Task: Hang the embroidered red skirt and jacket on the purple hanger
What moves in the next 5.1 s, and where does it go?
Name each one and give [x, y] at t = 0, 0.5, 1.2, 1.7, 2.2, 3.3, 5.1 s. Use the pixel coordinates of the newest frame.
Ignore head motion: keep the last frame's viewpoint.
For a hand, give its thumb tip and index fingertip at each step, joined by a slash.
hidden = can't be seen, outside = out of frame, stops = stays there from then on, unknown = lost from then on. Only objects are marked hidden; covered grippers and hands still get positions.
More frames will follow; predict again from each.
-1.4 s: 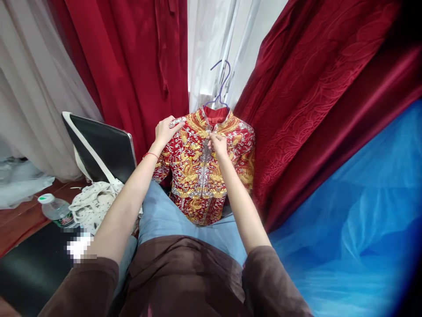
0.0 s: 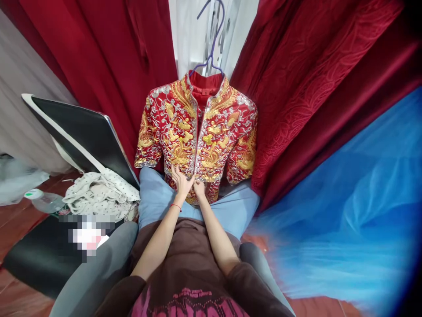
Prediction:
red and gold embroidered jacket: [199, 130] [200, 134] [203, 135] [204, 142] [214, 142] [223, 149] [235, 159]
left hand: [193, 175]/[178, 166] [179, 176]/[175, 173] [173, 132]/[170, 132] [193, 112]/[170, 93] [147, 73]/[147, 76] [177, 93]/[171, 101] [169, 85]/[170, 93]
right hand: [193, 183]/[192, 187] [192, 183]/[192, 188] [202, 95]/[217, 79] [213, 95]/[221, 90] [215, 95]/[219, 92] [221, 99]/[224, 100] [259, 114]/[261, 126]

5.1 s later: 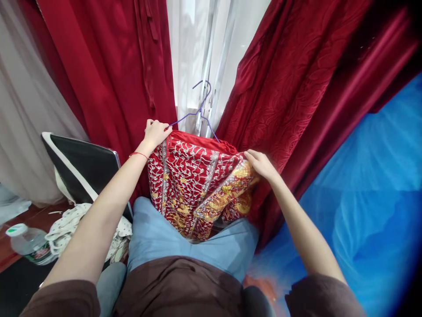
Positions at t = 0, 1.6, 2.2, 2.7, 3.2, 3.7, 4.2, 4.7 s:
red and gold embroidered jacket: [228, 189] [179, 242] [170, 249] [182, 221] [179, 230] [177, 183] [197, 153] [165, 188]
left hand: [171, 127]/[171, 133] [132, 237]/[146, 225] [109, 222]/[123, 222] [163, 205]/[162, 201] [152, 201]/[156, 200] [160, 137]/[168, 141] [170, 101]/[180, 110] [185, 89]/[182, 103]
right hand: [243, 152]/[247, 161] [186, 229]/[181, 208] [179, 245]/[184, 241] [201, 212]/[206, 223] [200, 201]/[201, 201] [199, 192]/[196, 191] [224, 163]/[224, 151] [175, 157]/[171, 150]

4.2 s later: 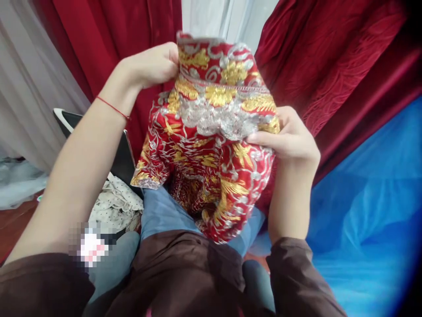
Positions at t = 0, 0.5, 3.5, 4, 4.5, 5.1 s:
red and gold embroidered jacket: [211, 132] [176, 168] [105, 149] [108, 146] stops
red embroidered skirt: [188, 192] [188, 192] [188, 192] [188, 192] [203, 155] [224, 155]
left hand: [184, 70]/[194, 83] [201, 54]/[197, 73] unknown
right hand: [244, 140]/[244, 128] [188, 136]/[182, 130] [151, 157]/[134, 132] [178, 147]/[172, 130] [183, 117]/[185, 118] [194, 126]/[195, 132]

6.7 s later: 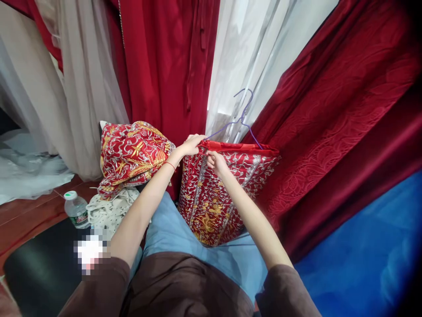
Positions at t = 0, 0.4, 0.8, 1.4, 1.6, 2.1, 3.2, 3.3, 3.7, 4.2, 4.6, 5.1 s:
left hand: [195, 148]/[207, 139] [198, 146]/[208, 139] [208, 149]/[207, 141] [209, 142]/[207, 145] [209, 141]/[207, 144] [211, 141]/[207, 146] [215, 147]/[208, 145] [212, 143]/[208, 145] [209, 143]/[208, 146] [204, 147]/[207, 144] [199, 143]/[202, 142] [187, 135]/[188, 132]
right hand: [207, 150]/[207, 155] [221, 180]/[222, 178] [209, 151]/[209, 153] [207, 151]/[204, 152] [208, 152]/[205, 153] [206, 164]/[203, 168] [204, 161]/[203, 164] [203, 159]/[202, 164] [201, 177]/[201, 184] [222, 176]/[221, 176] [259, 161]/[263, 159] [279, 164]/[274, 161]

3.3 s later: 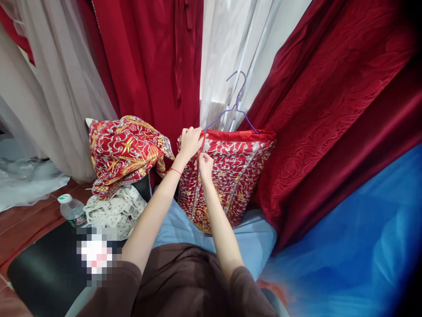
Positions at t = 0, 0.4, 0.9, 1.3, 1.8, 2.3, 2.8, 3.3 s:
red embroidered skirt: [223, 180] [223, 179] [221, 183] [221, 182] [225, 183] [223, 187] [222, 209] [220, 208]
left hand: [207, 133]/[202, 136] [204, 134]/[203, 137] [199, 139]/[201, 135] [193, 135]/[196, 134] [180, 128]/[181, 124] [184, 143]/[181, 142] [189, 179]/[189, 176] [190, 191]/[191, 184]
right hand: [199, 151]/[198, 157] [197, 170]/[198, 176] [218, 167]/[218, 167] [256, 148]/[259, 147] [275, 150]/[271, 147] [269, 152]/[265, 154] [258, 196]/[264, 208] [257, 189]/[267, 203]

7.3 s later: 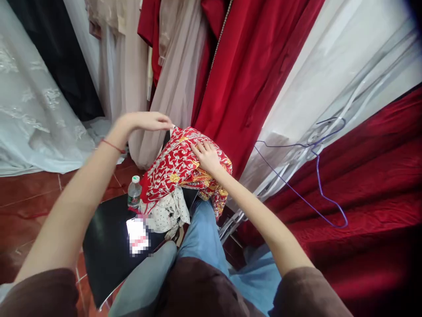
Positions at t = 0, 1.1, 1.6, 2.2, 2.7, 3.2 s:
red embroidered skirt: [181, 166] [182, 163] [187, 165] [257, 166] [249, 218] [250, 212]
right hand: [198, 155]/[192, 144] [195, 155]/[192, 148] [194, 147]/[192, 147] [295, 150]/[287, 153] [271, 217]/[273, 206] [290, 203]/[285, 194]

